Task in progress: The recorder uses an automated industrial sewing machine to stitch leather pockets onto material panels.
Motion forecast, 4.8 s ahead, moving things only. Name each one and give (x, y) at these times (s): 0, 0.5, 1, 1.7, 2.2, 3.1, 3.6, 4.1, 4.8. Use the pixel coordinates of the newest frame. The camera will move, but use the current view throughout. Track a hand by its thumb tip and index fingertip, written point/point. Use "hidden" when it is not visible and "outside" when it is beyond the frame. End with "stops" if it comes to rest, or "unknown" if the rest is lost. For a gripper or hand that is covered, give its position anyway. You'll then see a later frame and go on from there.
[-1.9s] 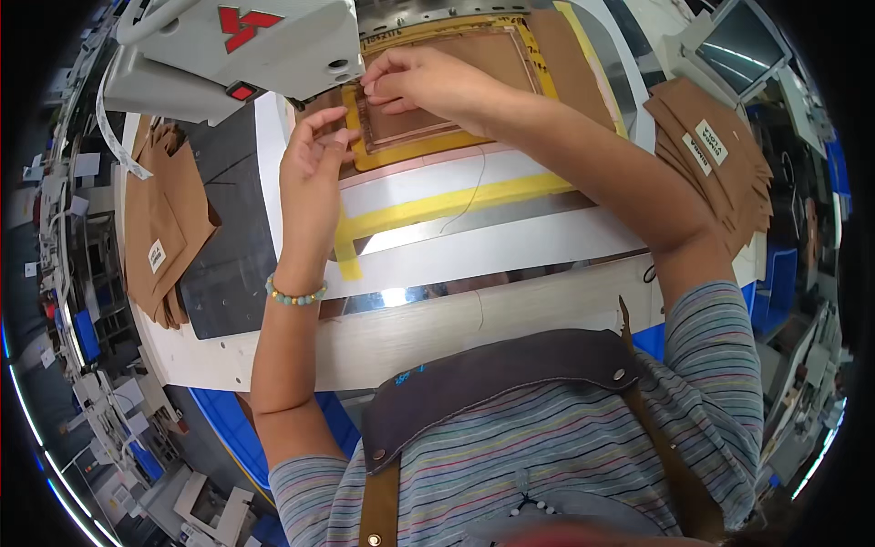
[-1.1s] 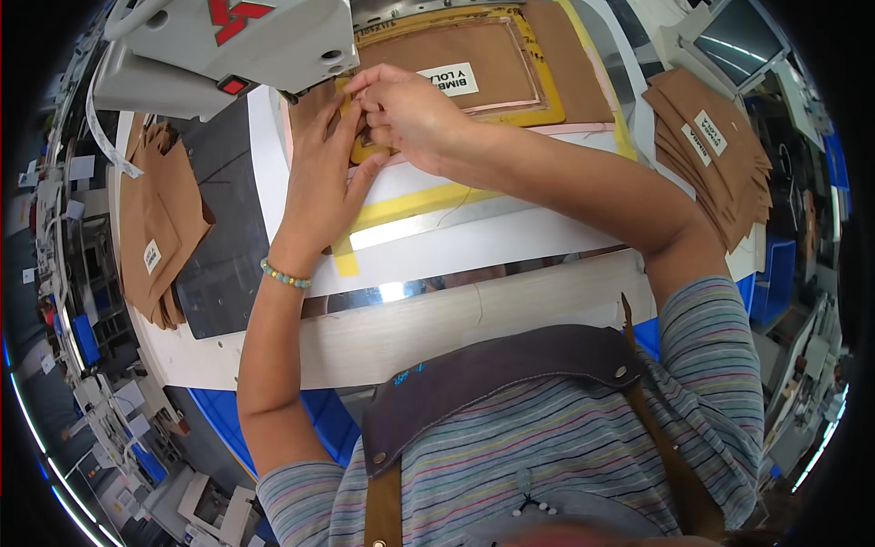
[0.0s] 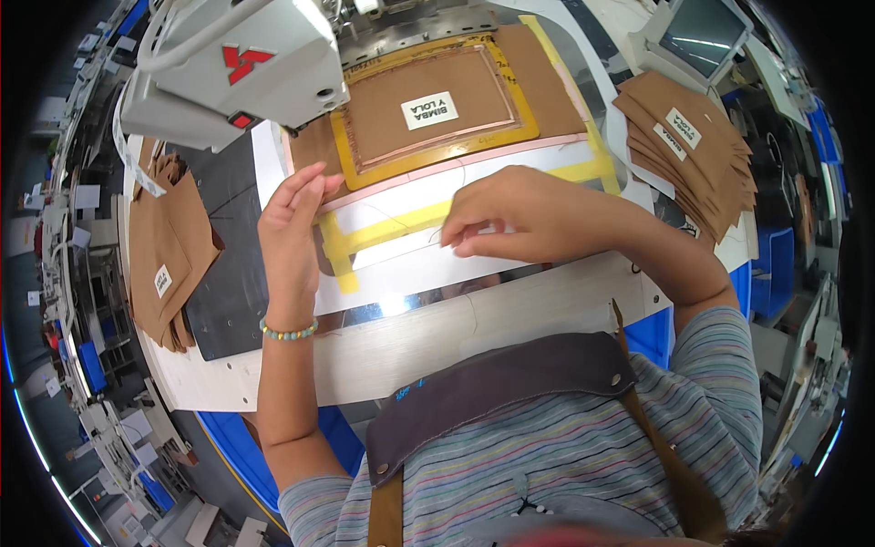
small metal bobbin case: hidden hidden hidden hidden hidden hidden hidden (371, 433) (289, 330)
left hand: (317, 182)/(321, 168) (281, 224)/(282, 218) (213, 417)/(211, 418) (352, 352)/(343, 348) (375, 339)/(365, 334) (395, 329)/(385, 318) (404, 344)/(395, 329) (365, 429)/(360, 407) (298, 335)/(251, 318)
right hand: (465, 251)/(454, 242) (724, 68)/(729, 75) (703, 43)/(714, 59) (718, 46)/(720, 70) (717, 43)/(718, 68) (744, 43)/(747, 63) (425, 92)/(415, 85) (376, 109)/(363, 106) (375, 101)/(354, 103)

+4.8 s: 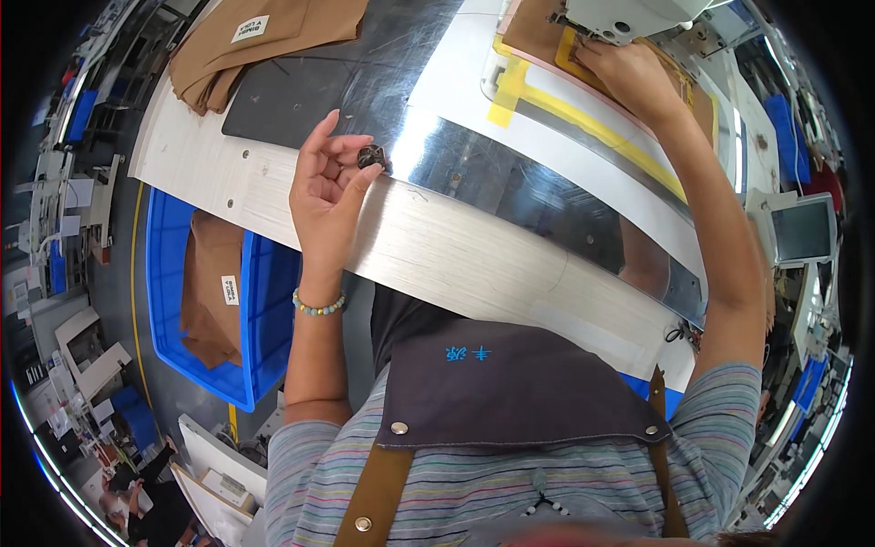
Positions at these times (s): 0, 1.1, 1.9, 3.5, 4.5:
small metal bobbin case: (370, 157) (364, 159) (367, 155) (427, 159) (401, 160)
left hand: (376, 169)/(340, 115) (366, 169)/(332, 118) (372, 167)/(339, 117) (427, 175)/(415, 116) (421, 164)/(414, 144)
right hand: (599, 64)/(581, 50) (587, 63)/(580, 57) (591, 70)/(585, 59) (452, 169)/(452, 156) (474, 145)/(478, 141)

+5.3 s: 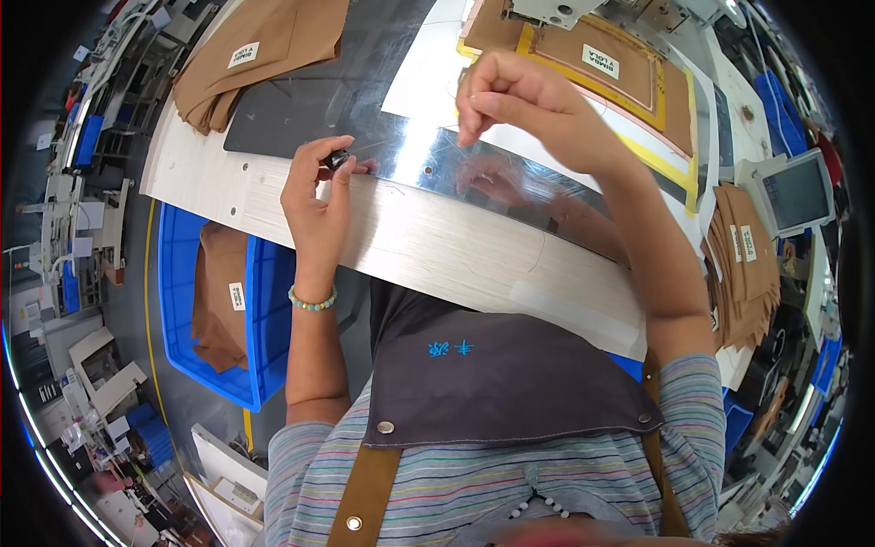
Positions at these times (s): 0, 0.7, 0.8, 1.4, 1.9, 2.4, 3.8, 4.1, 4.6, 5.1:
small metal bobbin case: (335, 160) (451, 119) (474, 133) (494, 156) (528, 172) (527, 164) hidden hidden hidden hidden
red and black thread snips: hidden (713, 324) (713, 324) (719, 321) (614, 258) (574, 241) (661, 295) stops
left hand: (350, 161)/(350, 142) (455, 129)/(460, 106) (474, 144)/(485, 115) (490, 171)/(499, 143) (522, 185)/(534, 162) (520, 175)/(533, 156) (398, 249)/(402, 234) (402, 257)/(406, 242) (408, 271)/(411, 254) (399, 281)/(403, 264)
right hand: (476, 99)/(477, 113) (706, 328)/(707, 316) (686, 319)/(691, 311) (720, 317)/(719, 306) (613, 205)/(553, 190) (544, 219)/(550, 262) (596, 227)/(609, 187) stops

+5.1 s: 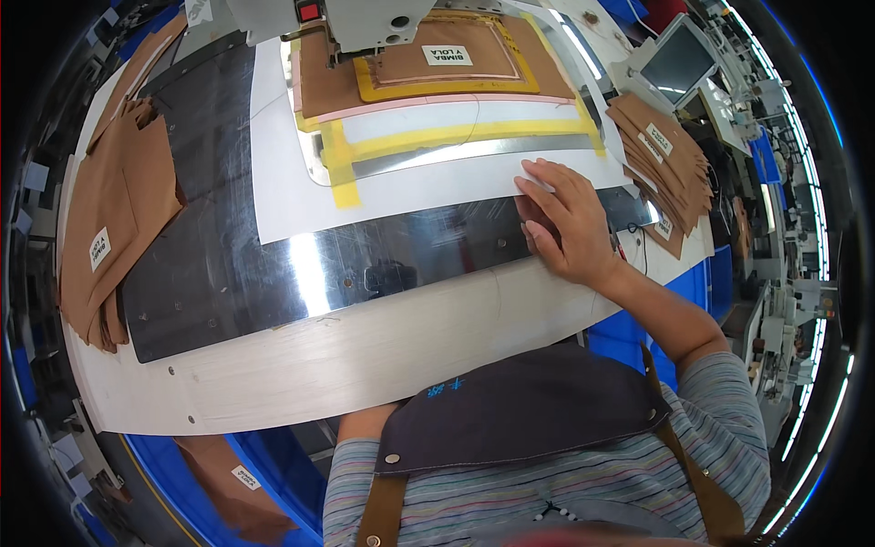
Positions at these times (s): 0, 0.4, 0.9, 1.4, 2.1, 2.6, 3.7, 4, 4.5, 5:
left hand: (368, 371)/(362, 354) (354, 389)/(345, 371) (352, 205)/(362, 176) (373, 139)/(351, 86) (363, 145)/(353, 92) (361, 136)/(349, 89) (269, 27)/(236, 18) (267, 37)/(233, 31) (268, 23)/(221, 12) (259, 96)/(257, 87)
right hand: (534, 225)/(526, 182) (532, 163)/(513, 138) (412, 67)/(381, 62) (412, 80)/(379, 75) (412, 82)/(380, 73) (411, 79)/(380, 69) (417, 102)/(388, 94) (425, 116)/(396, 108) (431, 140)/(404, 131) (439, 142)/(412, 128)

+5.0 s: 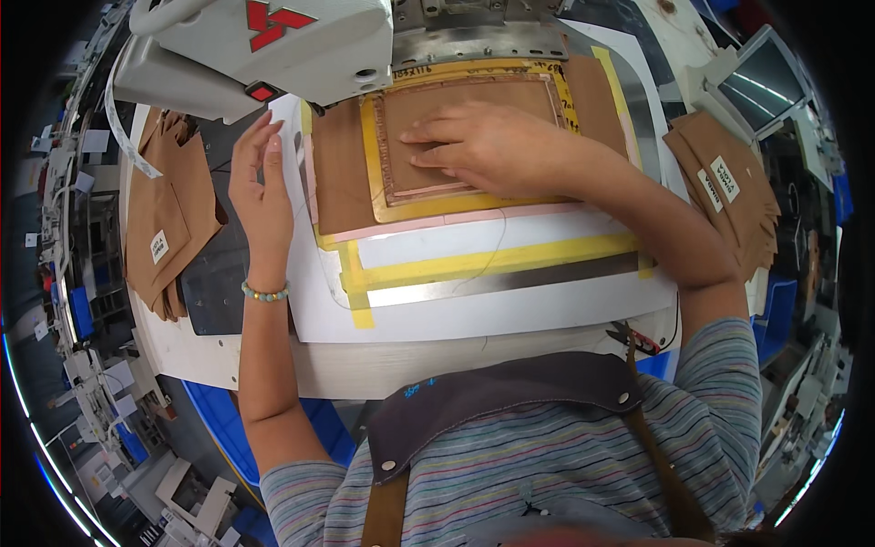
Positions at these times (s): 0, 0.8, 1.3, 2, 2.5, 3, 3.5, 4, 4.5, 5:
brown fabric panel with labeled pocket: (472, 107) (472, 107) (472, 107) (472, 144) (480, 154) (425, 266) (365, 303) (353, 326) (354, 332) (329, 330)
red and black thread snips: (634, 338) (634, 338) (634, 338) (634, 338) (634, 338) (632, 339) (630, 340) (594, 286) (347, 183) (390, 213)
left hand: (265, 140)/(268, 121) (342, 171)/(327, 124) (345, 172)/(325, 125) (348, 174)/(326, 126) (349, 173)/(349, 134) (373, 239)/(362, 186) (284, 289)/(287, 259) (282, 333)/(283, 300) (290, 345)/(276, 292) (250, 350)/(224, 304)
right hand: (452, 173)/(423, 158) (592, 110)/(585, 75) (592, 111)/(603, 87) (593, 115)/(584, 86) (609, 155)/(616, 152) (470, 397)/(485, 386) (624, 343)/(640, 323) (580, 246)/(559, 237) (362, 180)/(373, 166) (357, 170)/(382, 160)

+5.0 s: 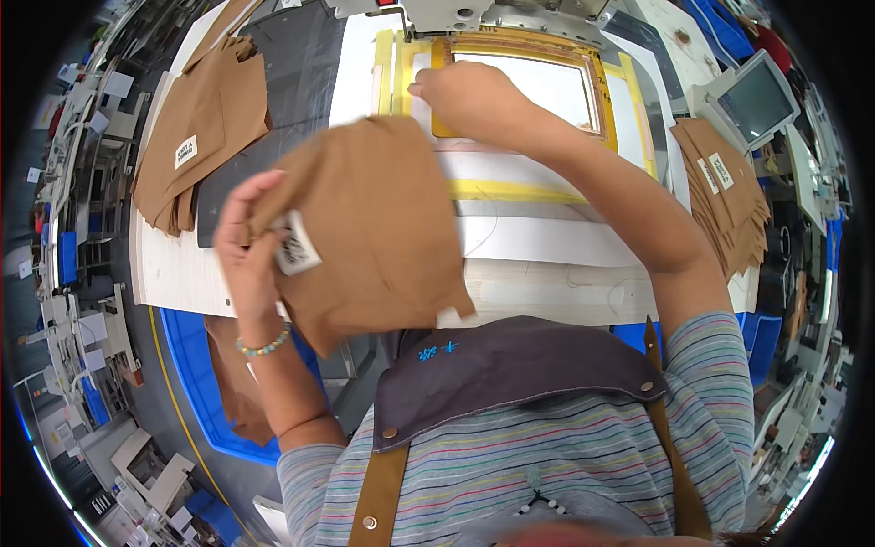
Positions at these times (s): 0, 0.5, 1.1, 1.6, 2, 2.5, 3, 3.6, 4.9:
brown fabric panel with labeled pocket: (362, 226) (404, 186) (434, 199) (436, 198) (434, 196) (430, 198) (429, 199) hidden hidden
red and black thread snips: (464, 106) (546, 124) (504, 210) (503, 205) (508, 179) (491, 217) (478, 221) (476, 220) (470, 227)
left hand: (270, 236)/(261, 177) (449, 304)/(475, 275) (450, 262)/(448, 208) (445, 250)/(442, 208) (463, 244)/(453, 190) (463, 244)/(452, 187) (450, 233)/(453, 187) unknown
right hand: (419, 96)/(438, 97) (542, 129)/(520, 120) (499, 221)/(498, 196) (502, 223)/(499, 195) (498, 189)/(498, 172) (496, 224)/(481, 191) (486, 232)/(477, 200) (491, 230)/(476, 201) (490, 240)/(475, 216)

